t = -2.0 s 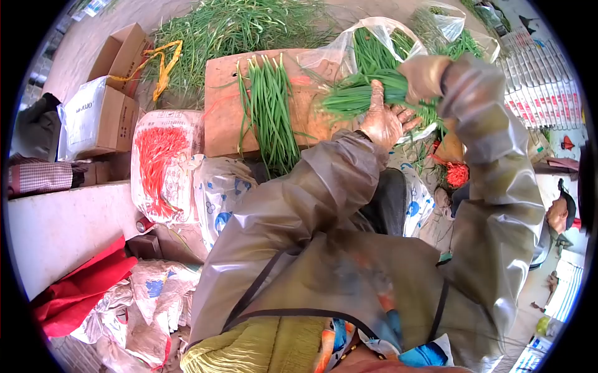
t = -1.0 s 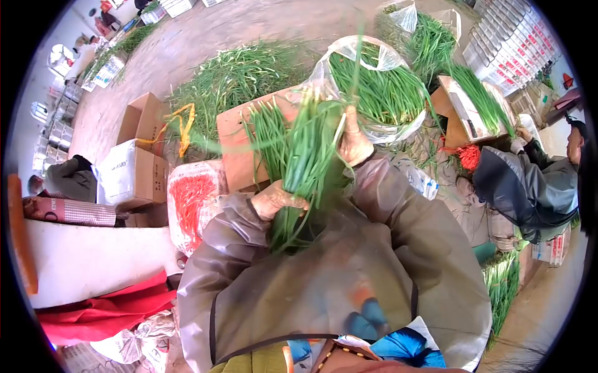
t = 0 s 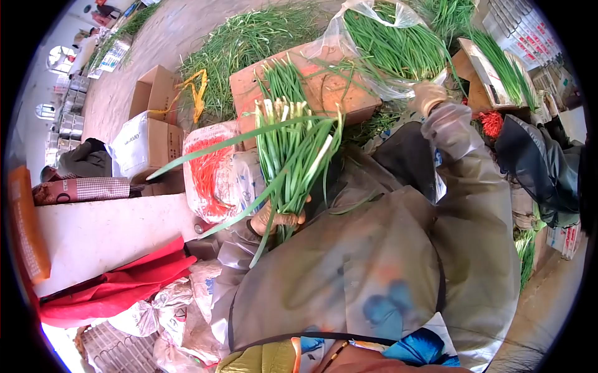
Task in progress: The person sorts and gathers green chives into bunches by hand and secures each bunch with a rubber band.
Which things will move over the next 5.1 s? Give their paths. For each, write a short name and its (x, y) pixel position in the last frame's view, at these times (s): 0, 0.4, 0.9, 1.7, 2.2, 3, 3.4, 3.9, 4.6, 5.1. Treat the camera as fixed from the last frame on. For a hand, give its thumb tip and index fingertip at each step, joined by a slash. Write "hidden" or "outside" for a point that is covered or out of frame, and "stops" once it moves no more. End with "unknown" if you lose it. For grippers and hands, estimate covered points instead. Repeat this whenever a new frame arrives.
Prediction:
bunch of green chives: (292, 168) (289, 169) (270, 164) (300, 161) (302, 152) (309, 156) (306, 154) (302, 160) (298, 170) (298, 174)
left hand: (297, 224)/(304, 196) (297, 221)/(308, 194) (288, 214)/(295, 177) (300, 197)/(299, 178) (314, 204)/(316, 180) (311, 199)/(305, 169) (290, 190)/(284, 165) (286, 191)/(283, 164) (265, 191)/(280, 171) (270, 187)/(282, 172)
right hand: (406, 93)/(415, 90) (334, 94)/(319, 103) (364, 107)/(356, 113) (324, 105)/(317, 100) (337, 87)/(336, 93) (327, 103)/(330, 93) (336, 123)/(339, 105) (328, 115)/(328, 102) (334, 101)/(332, 100) (314, 140)/(316, 123)

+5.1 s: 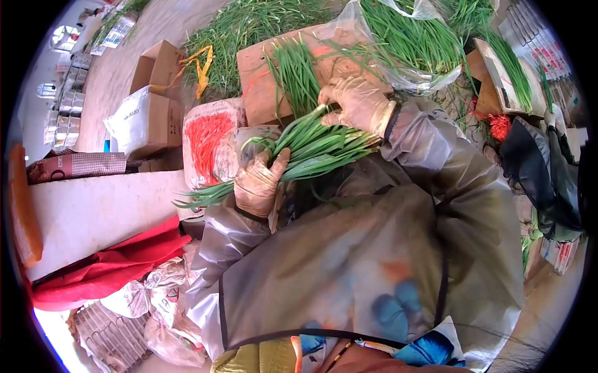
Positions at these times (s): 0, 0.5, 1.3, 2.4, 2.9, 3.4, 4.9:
bunch of green chives: (306, 154) (304, 158) (266, 128) (318, 114) (356, 126) (413, 92) (449, 53)
left hand: (275, 166)/(290, 151) (276, 173)/(294, 156) (285, 178)/(285, 142) (327, 162)/(315, 129) (349, 182)/(352, 145) (329, 60)/(333, 40) (296, 10)/outside
right hand: (326, 119)/(329, 103) (397, 86)/(395, 83) (317, 71)/(300, 73) (332, 61)/(318, 48) (359, 70)/(351, 65) (400, 38)/(377, 29) outside

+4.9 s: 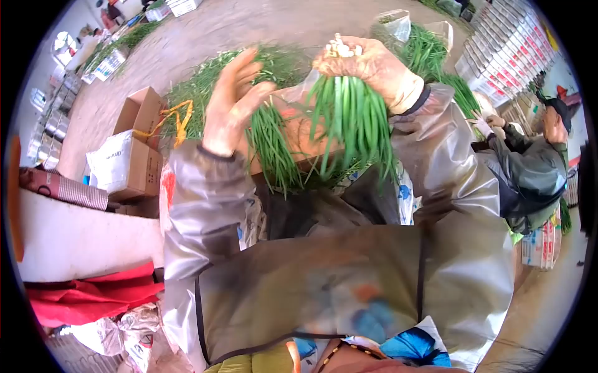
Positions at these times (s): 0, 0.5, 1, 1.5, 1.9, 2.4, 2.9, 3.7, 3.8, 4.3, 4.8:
bunch of green chives: (351, 114) (294, 199) (252, 172) (270, 138) (303, 155) (283, 141) (265, 136) stops
left hand: (268, 87)/(251, 54) (260, 146)/(285, 145) (236, 122)/(240, 107) (328, 185)/(325, 182) (354, 209)/(355, 204) (255, 115)/(258, 112) (256, 127)/(249, 121) (295, 134)/(293, 123) (305, 136)/(304, 128) (317, 144)/(318, 136) (378, 122)/(378, 115)
right hand: (325, 67)/(322, 58) (266, 154)/(252, 141) (301, 72)/(293, 69) (368, 128)/(363, 126) (331, 117)/(322, 112) (272, 144)/(274, 132) (266, 125)/(273, 112) (373, 122)/(397, 106) (379, 120)/(400, 106) (382, 112)/(390, 108) (382, 115)/(383, 112)

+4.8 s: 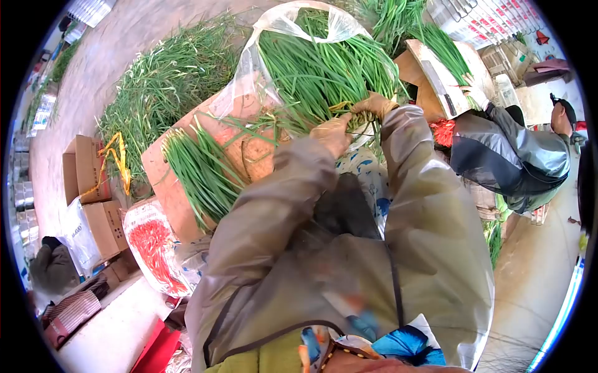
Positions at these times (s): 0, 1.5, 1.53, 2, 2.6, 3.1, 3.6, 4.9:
bunch of green chives: (336, 104) (318, 261) (315, 266) (275, 219) (263, 131) (258, 199) (239, 295) (248, 308)
left hand: (348, 134)/(347, 118) (315, 277)/(339, 203) (316, 287)/(340, 223) (293, 244)/(295, 221) (239, 146)/(272, 129) (262, 186)/(264, 173) (253, 333)/(258, 311) (259, 345)/(258, 331)
right hand: (351, 110)/(351, 98) (373, 264)/(346, 250) (372, 263)/(345, 247) (339, 225)/(359, 177) (316, 128)/(306, 115) (315, 215)/(313, 184) (238, 189)/(226, 188) (247, 299)/(246, 275)

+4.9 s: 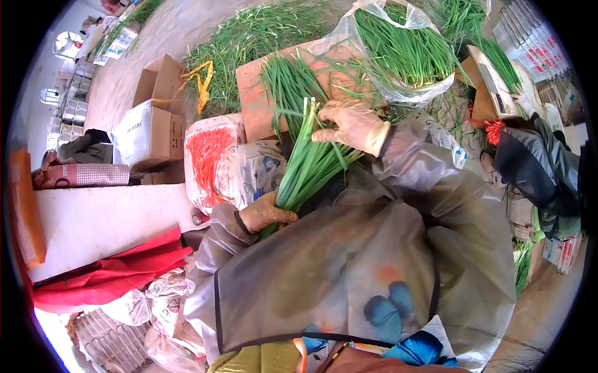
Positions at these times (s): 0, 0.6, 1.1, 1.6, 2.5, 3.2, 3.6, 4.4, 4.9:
bunch of green chives: (306, 170) (287, 175) (289, 169) (272, 172) (311, 184) (246, 162) (269, 159) (264, 165) (275, 162)
left hand: (296, 222)/(300, 210) (258, 203)/(258, 176) (256, 193)/(261, 164) (252, 199)/(245, 174) (276, 199)/(282, 171) (251, 201)/(270, 170) (272, 210)/(293, 177) (276, 208)/(286, 200) (289, 205)/(292, 189)
right hand: (318, 138)/(324, 121) (411, 100)/(413, 97) (338, 117)/(334, 115) (404, 103)/(408, 96) (323, 131)/(323, 127) (335, 119)/(326, 96) (315, 111)/(306, 107) (371, 96)/(369, 81) (311, 118)/(312, 125)

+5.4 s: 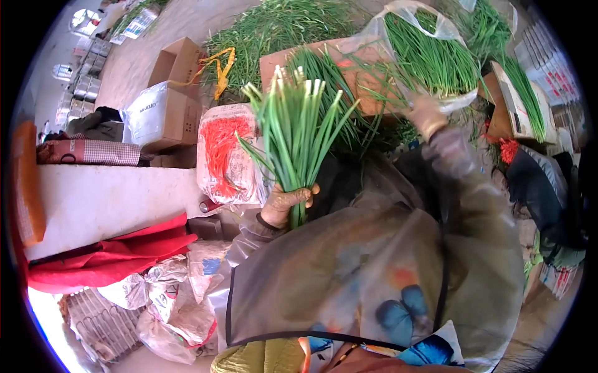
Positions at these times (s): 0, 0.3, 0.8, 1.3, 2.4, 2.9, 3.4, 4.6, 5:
bunch of green chives: (329, 79) (329, 79) (329, 79) (329, 79) (329, 79) (329, 79) (329, 79) (329, 79) (313, 63)
bunch of green chives: (294, 147) (334, 98) (392, 111) (380, 147) (383, 159) (382, 156) (372, 154) (339, 119) (371, 68)
left hand: (310, 193)/(311, 177) (340, 149)/(324, 132) (365, 125)/(371, 96) (358, 115)/(376, 101) (351, 108)/(374, 107) (375, 126)/(379, 113) (358, 115)/(364, 112) (307, 81)/(321, 79) (319, 85)/(292, 72)
right hand: (400, 106)/(405, 99) (319, 127)/(321, 118) (406, 154)/(419, 117) (394, 106)/(394, 88) (371, 120)/(376, 109) (368, 106)/(368, 108) (359, 78)/(345, 71) (337, 138)/(336, 128) (361, 69)/(361, 64)

